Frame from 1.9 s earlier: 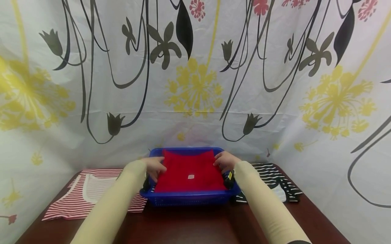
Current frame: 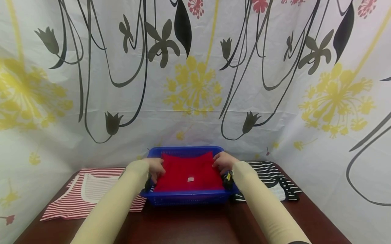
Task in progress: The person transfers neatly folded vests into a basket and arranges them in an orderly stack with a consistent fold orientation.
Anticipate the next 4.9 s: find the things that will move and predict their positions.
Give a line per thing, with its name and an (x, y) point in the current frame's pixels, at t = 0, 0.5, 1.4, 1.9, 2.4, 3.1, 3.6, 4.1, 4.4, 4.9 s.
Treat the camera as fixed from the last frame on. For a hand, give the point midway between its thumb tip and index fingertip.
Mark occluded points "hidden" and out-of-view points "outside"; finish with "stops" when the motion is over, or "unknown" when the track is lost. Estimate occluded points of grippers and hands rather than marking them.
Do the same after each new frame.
left hand: (167, 167) (167, 168) (167, 169) (167, 169) (167, 168) (173, 175) (174, 179) (174, 180) (174, 172) (154, 156)
right hand: (216, 164) (216, 164) (216, 165) (216, 165) (217, 165) (211, 165) (213, 168) (212, 168) (213, 160) (192, 156)

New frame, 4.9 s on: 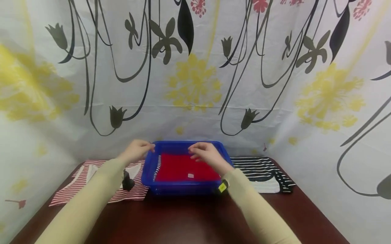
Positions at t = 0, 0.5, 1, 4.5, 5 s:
red and white striped vest: (90, 180) (90, 180) (90, 180) (96, 190) (94, 189)
left hand: (156, 149) (110, 162) (90, 169) (69, 194) unknown
right hand: (193, 149) (139, 191) (130, 185) stops

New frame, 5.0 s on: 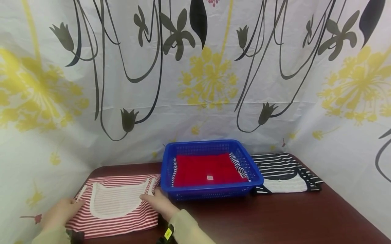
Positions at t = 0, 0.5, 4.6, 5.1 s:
red and white striped vest: (117, 204) (118, 205) (114, 190) (130, 184)
right hand: (150, 192) (156, 188) (161, 165) (177, 161)

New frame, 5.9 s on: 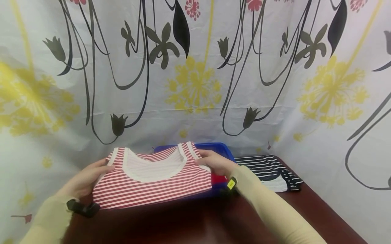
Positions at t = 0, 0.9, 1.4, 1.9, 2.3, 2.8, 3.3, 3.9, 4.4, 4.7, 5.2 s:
red and white striped vest: (153, 176) (190, 173) (196, 174) (194, 173) (193, 171) (192, 169) (195, 163) (195, 159) stops
left hand: (119, 162) (157, 158) (163, 158) (162, 158) (161, 157) (161, 153) (164, 149) (165, 145) (165, 144) (165, 143) (168, 145)
right hand: (195, 157) (229, 159) (235, 159) (234, 159) (232, 156) (232, 154) (233, 151) (232, 148) stops

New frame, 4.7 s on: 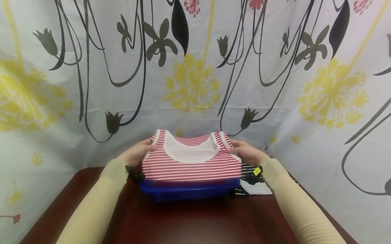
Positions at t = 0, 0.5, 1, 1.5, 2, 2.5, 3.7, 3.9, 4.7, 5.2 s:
red and white striped vest: (191, 158) (193, 159) (193, 162) (192, 163) (193, 165) (192, 166) (193, 170) stops
left hand: (161, 143) (164, 145) (165, 148) (165, 148) (166, 150) (166, 152) (168, 155) stops
right hand: (228, 147) (229, 149) (227, 151) (226, 151) (226, 152) (225, 154) (224, 157) stops

